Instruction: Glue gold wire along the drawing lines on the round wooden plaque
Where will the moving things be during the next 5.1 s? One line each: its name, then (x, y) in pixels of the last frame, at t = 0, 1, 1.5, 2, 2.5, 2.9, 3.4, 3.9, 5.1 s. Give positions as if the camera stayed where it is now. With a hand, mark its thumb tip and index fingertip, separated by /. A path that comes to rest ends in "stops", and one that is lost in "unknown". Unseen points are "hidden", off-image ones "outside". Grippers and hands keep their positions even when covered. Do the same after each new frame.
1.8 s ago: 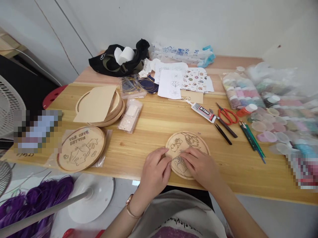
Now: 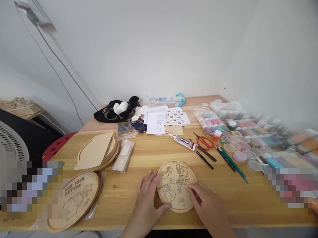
B-7000 glue tube: (185, 142) (183, 142) (184, 142) (176, 156) (179, 167) (184, 182) (204, 190) (225, 197) hidden
small white glue cap: (172, 136) (173, 135) (170, 133) (157, 160) (154, 167) (160, 173) (148, 159) (161, 149) (183, 128)
left hand: (164, 202)/(161, 175) (151, 153)/(153, 157) (154, 155)/(154, 154) (161, 157)/(154, 166) (155, 156)/(155, 173) (166, 177)/(168, 176) (155, 161)/(155, 161) (163, 149)/(164, 150) (186, 131)/(186, 128)
right hand: (191, 190)/(187, 191) (184, 143)/(182, 138) (182, 144)/(184, 136) (175, 163)/(172, 152) (179, 172)/(173, 162) (182, 188)/(174, 171) (202, 196)/(193, 184) (218, 200)/(214, 193) unknown

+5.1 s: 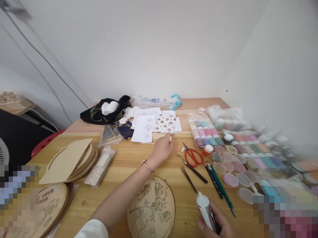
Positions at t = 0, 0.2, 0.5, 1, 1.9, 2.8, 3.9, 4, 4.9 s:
B-7000 glue tube: hidden hidden outside outside outside outside (226, 216) (225, 215) (219, 228)
left hand: (173, 143)/(174, 138) (172, 180)/(176, 175) outside unknown

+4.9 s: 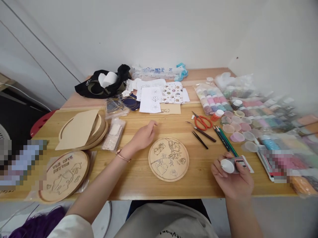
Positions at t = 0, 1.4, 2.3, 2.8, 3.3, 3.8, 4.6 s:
B-7000 glue tube: (236, 165) (183, 167) (203, 176) (216, 182) (174, 169) (131, 157) (131, 150)
left hand: (152, 130)/(157, 127) (157, 143)/(160, 141) (157, 140)/(158, 142) (159, 144)/(163, 141) (144, 137)/(151, 134) (129, 150)/(132, 144) (141, 161)/(144, 153)
right hand: (237, 162)/(229, 158) (162, 159)/(165, 157) unknown

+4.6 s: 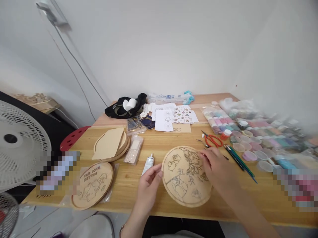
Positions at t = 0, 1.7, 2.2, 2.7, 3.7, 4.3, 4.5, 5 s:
round wooden plaque with panda and bamboo drawing: (187, 176) (172, 226) (173, 221) (174, 217) hidden outside outside (215, 203)
left hand: (163, 171)/(163, 165) (133, 208)/(142, 183) unknown
right hand: (202, 153)/(197, 156) (213, 175)/(205, 176) (217, 167)/(223, 180) (220, 187)/(217, 184) unknown

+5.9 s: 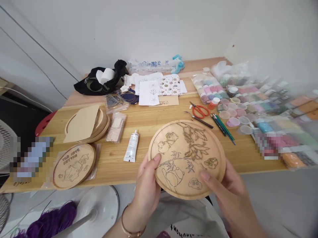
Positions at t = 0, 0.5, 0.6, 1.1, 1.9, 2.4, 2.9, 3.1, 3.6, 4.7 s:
round wooden plaque with panda and bamboo drawing: (187, 159) (194, 162) (195, 162) (139, 188) (142, 211) (138, 218) (138, 217) (139, 216) (146, 217) (152, 216)
left hand: (160, 152)/(160, 142) (155, 153)/(166, 148) (158, 153)/(163, 148) (95, 217)/(99, 202) outside (117, 213)/(99, 182) (108, 198)/(108, 185) (107, 195)/(111, 184) (107, 200)/(111, 174) (113, 236)/(106, 185)
right hand: (201, 166)/(201, 147) (213, 170)/(207, 150) (211, 171)/(207, 151) (156, 189)/(150, 176) (158, 209)/(159, 183) (157, 206)/(157, 180) (161, 200)/(160, 178) (161, 199)/(160, 177) (169, 191)/(166, 174) (178, 189)/(176, 168)

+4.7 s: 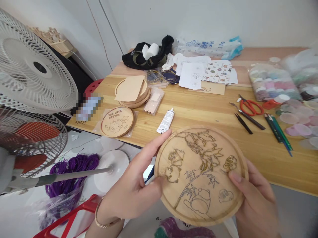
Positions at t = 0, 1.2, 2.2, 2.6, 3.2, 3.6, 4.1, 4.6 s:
round wooden plaque with panda and bamboo drawing: (201, 176) (198, 165) (192, 154) (194, 153) (196, 153) (199, 157) (202, 158) (204, 161)
left hand: (166, 175)/(168, 133) (182, 166)/(166, 126) (178, 156)/(157, 123) (179, 156)/(157, 123) (179, 159)/(154, 122) (180, 158)/(161, 124) (183, 160)/(165, 125) (184, 164)/(166, 126)
right hand: (226, 166)/(225, 149) (223, 159)/(218, 145) (206, 173)/(215, 140) (209, 174)/(220, 139) (211, 175)/(219, 141) (229, 173)/(219, 147) (230, 167)/(219, 153) unknown

